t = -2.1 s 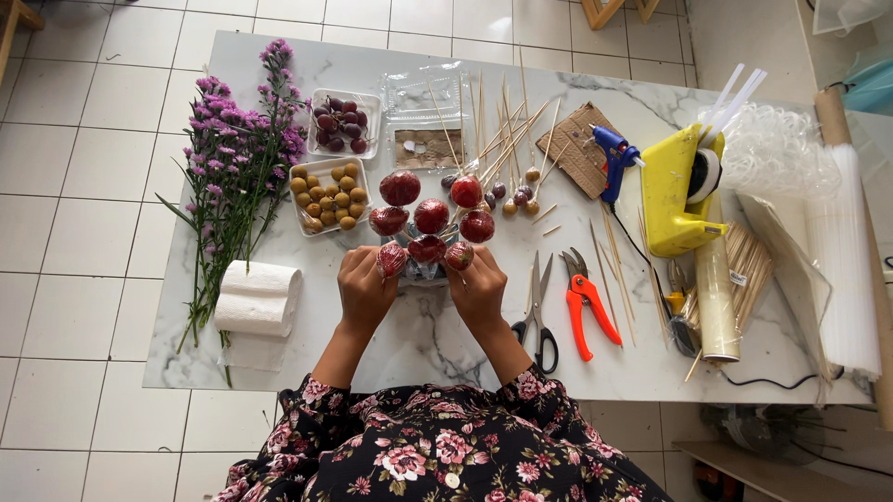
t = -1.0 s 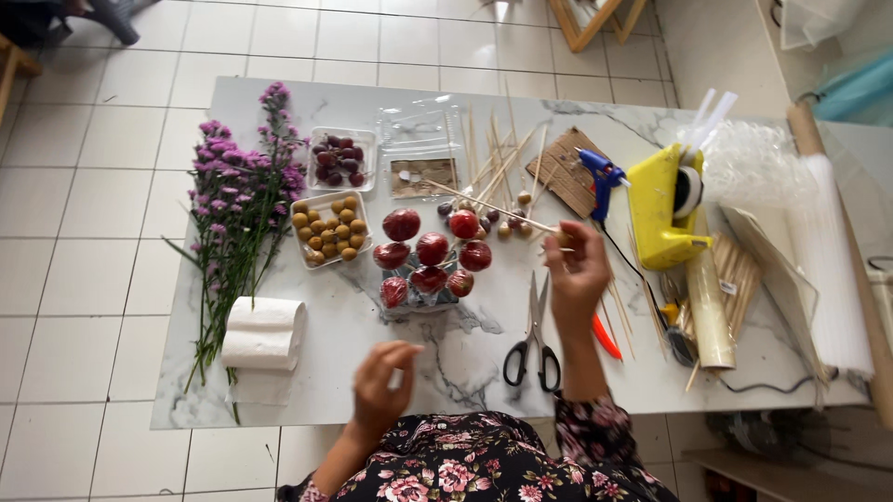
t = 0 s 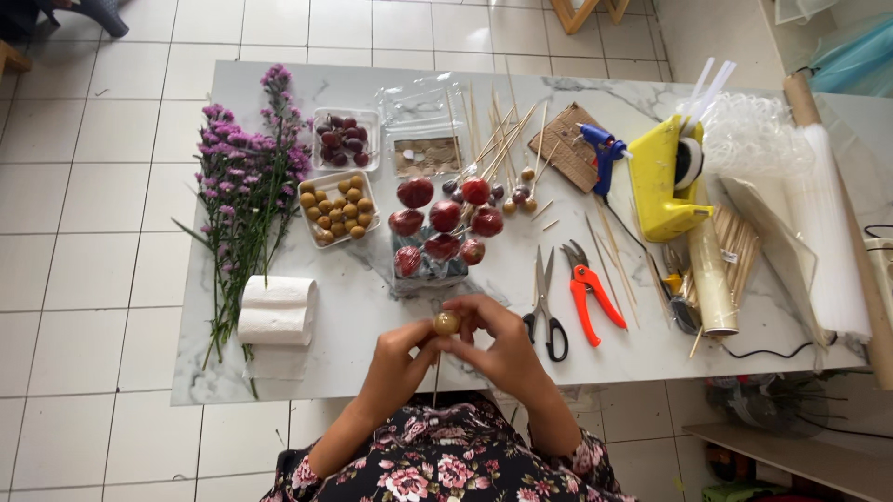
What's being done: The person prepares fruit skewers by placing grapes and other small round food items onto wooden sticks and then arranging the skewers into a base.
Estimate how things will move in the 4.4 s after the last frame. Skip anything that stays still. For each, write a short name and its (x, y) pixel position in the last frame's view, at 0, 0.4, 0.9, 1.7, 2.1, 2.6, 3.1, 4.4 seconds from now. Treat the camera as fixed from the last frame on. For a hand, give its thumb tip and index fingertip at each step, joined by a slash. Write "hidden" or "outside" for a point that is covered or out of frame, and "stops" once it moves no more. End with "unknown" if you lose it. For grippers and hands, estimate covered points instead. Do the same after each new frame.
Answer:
tan longan on a wooden skewer: (446, 323) (394, 299) (420, 257) (570, 271) (556, 194) (537, 211) (537, 199) (398, 266)
orange-handled pruning shears: (586, 283) (586, 283) (586, 283) (590, 284) (568, 356) (581, 318) (575, 309) (569, 256)
left hand: (447, 340)/(447, 338) (385, 315)/(391, 313) (415, 297)/(423, 273) (553, 290)/(571, 289) (565, 225)/(568, 203) (548, 211)/(542, 188) (552, 225)/(547, 202) (421, 264)/(421, 264)
right hand: (437, 344)/(444, 309) (380, 312)/(387, 295) (532, 303)/(518, 300) (571, 294)/(597, 287) (542, 357)/(534, 357) (561, 321)/(554, 322) (555, 307)/(557, 321) (423, 278)/(427, 275)

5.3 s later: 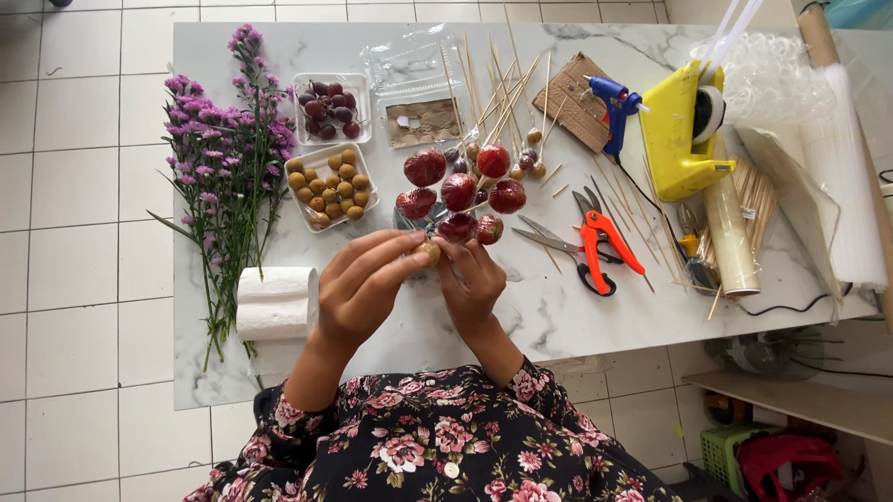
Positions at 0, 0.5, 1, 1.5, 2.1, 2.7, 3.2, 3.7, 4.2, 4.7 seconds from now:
tan longan on a wooden skewer: (428, 252) (431, 236) (431, 233) (432, 233) (426, 230) (431, 231) (422, 230) (427, 233) stops
left hand: (420, 249)/(436, 251) (424, 241)/(433, 237) (422, 235)/(435, 233) (418, 235)/(432, 234) (412, 235)/(426, 229) (414, 235)/(428, 230) (409, 241)/(413, 226) (431, 246)/(415, 228) (433, 242)/(420, 227) (435, 243)/(422, 228)

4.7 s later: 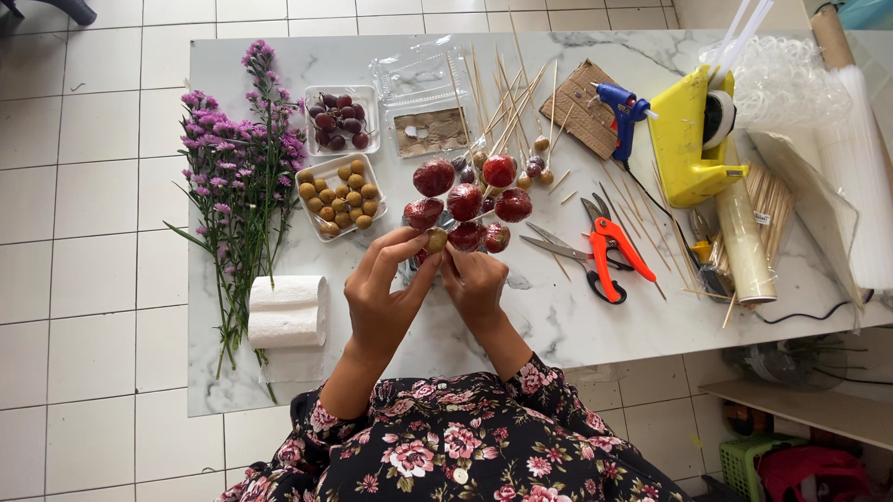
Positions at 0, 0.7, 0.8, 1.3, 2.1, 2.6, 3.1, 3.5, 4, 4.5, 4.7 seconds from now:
tan longan on a wooden skewer: (541, 144) (541, 144) (541, 144) (541, 144) (541, 144) (539, 142) (697, 187) (628, 290) (556, 208) (546, 195) (550, 195)
orange-handled pruning shears: (606, 234) (606, 234) (606, 234) (606, 234) (606, 234) (606, 234) (606, 234) (606, 234) (610, 243) (609, 332) (586, 323)
left hand: (437, 252)/(424, 237) (432, 244)/(410, 225) (432, 243)/(410, 225) (441, 248)/(413, 226) (422, 249)/(394, 224) (364, 312)/(364, 306) (541, 333)/(552, 328) (609, 314)/(619, 303) (558, 238)/(570, 249) (548, 193)/(559, 203) (550, 194)/(561, 205)
right hand: (443, 249)/(443, 247) (441, 251)/(438, 243) (443, 250)/(439, 240) (442, 246)/(446, 249) (535, 233)/(533, 229) (531, 149)/(543, 142) (677, 191)/(686, 177) (624, 291)/(618, 272) (599, 268)/(624, 258) (590, 341)/(589, 342) (575, 328)/(570, 323)

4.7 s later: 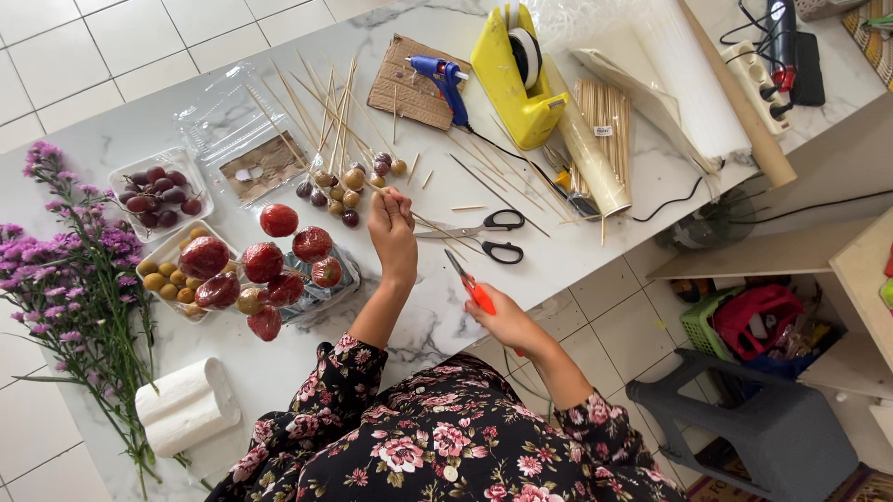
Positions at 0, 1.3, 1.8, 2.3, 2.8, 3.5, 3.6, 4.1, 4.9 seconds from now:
tan longan on a wooden skewer: (382, 197) (388, 187) (374, 198) (392, 207) (371, 194) (407, 203) (403, 204) (401, 189) (355, 189)
orange-handled pruning shears: (477, 293) (463, 267) (466, 278) (463, 289) (467, 283) (473, 284) (472, 288) (487, 285) (476, 283)
left hand: (385, 194)/(400, 199) (408, 200)/(420, 215) (401, 209)/(416, 224) (413, 216)/(428, 232) (403, 208)/(416, 223) (426, 218)/(439, 234) (424, 218)/(437, 234) (429, 205)/(443, 223) (394, 204)/(407, 214)
right hand: (466, 304)/(465, 298) (454, 271)/(461, 279) (450, 279)/(452, 272) (455, 301)/(457, 309) (455, 286)/(453, 291) (464, 291)/(468, 300) (459, 297)/(458, 296) (473, 301)/(486, 307) (459, 281)/(464, 292)

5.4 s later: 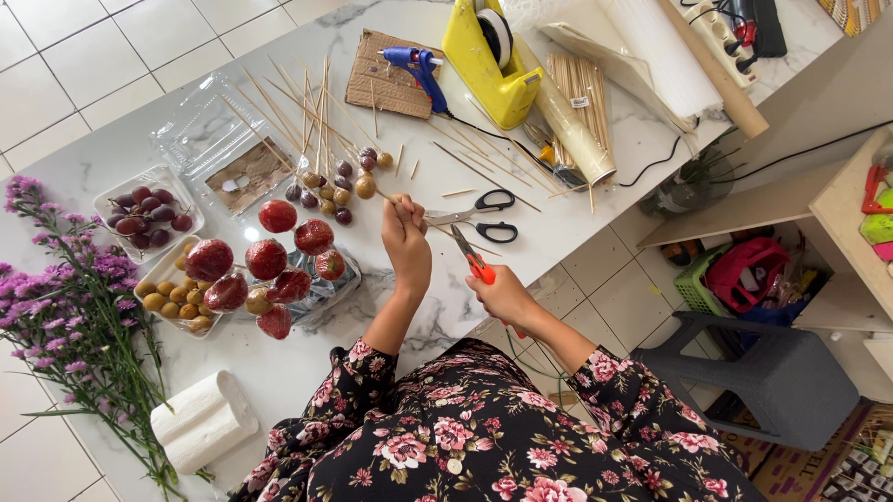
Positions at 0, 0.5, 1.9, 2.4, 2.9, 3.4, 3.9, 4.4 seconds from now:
tan longan on a wooden skewer: (366, 187) (369, 192) (362, 279) (350, 284) (332, 260) (323, 247) (330, 253) (312, 268)
orange-handled pruning shears: (480, 271) (480, 272) (439, 216) stops
left hand: (398, 203)/(411, 209) (400, 207)/(413, 215) (299, 332)/(304, 321) (311, 320)/(308, 306) (315, 287)/(317, 287) (311, 284)/(316, 287) (315, 288)/(321, 294) (314, 291)/(322, 300)
right hand: (469, 278)/(476, 289) (474, 286)/(481, 294) (329, 291)/(328, 295) (321, 292)/(318, 294) (315, 281)/(314, 287) (319, 280)/(316, 280) (322, 284)/(320, 282) (323, 281)/(324, 260)

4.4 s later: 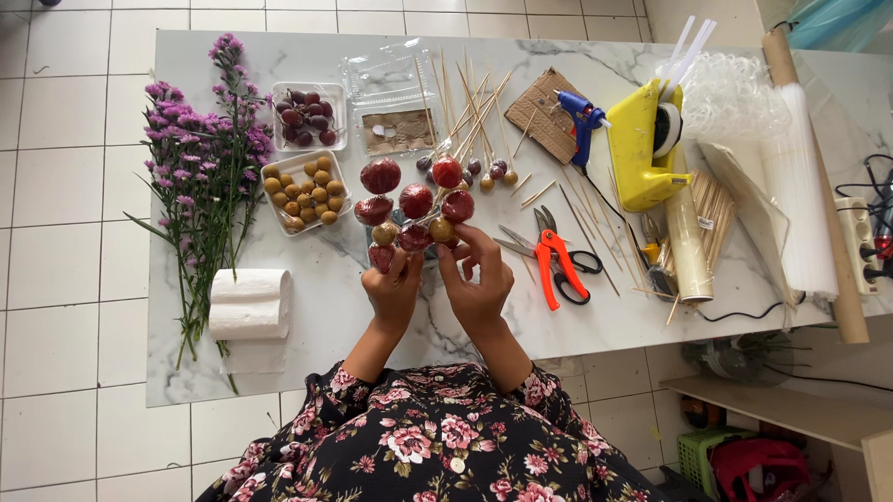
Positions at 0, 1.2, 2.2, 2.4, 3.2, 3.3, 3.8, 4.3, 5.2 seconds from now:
left hand: (414, 249)/(415, 260) (416, 247)/(412, 264) (407, 252)/(416, 253) (402, 256)/(416, 253) (415, 255)/(415, 251) (420, 255)/(412, 248) (415, 254)/(407, 254) (394, 270)/(354, 238) (289, 194)/(289, 183)
right hand: (445, 244)/(461, 228) (435, 232)/(446, 209) (450, 240)/(463, 231) (460, 252)/(463, 251) (425, 257)/(445, 228) (444, 260)/(461, 235) (474, 260)/(480, 242) (406, 271)/(430, 212) (463, 209)/(464, 181)

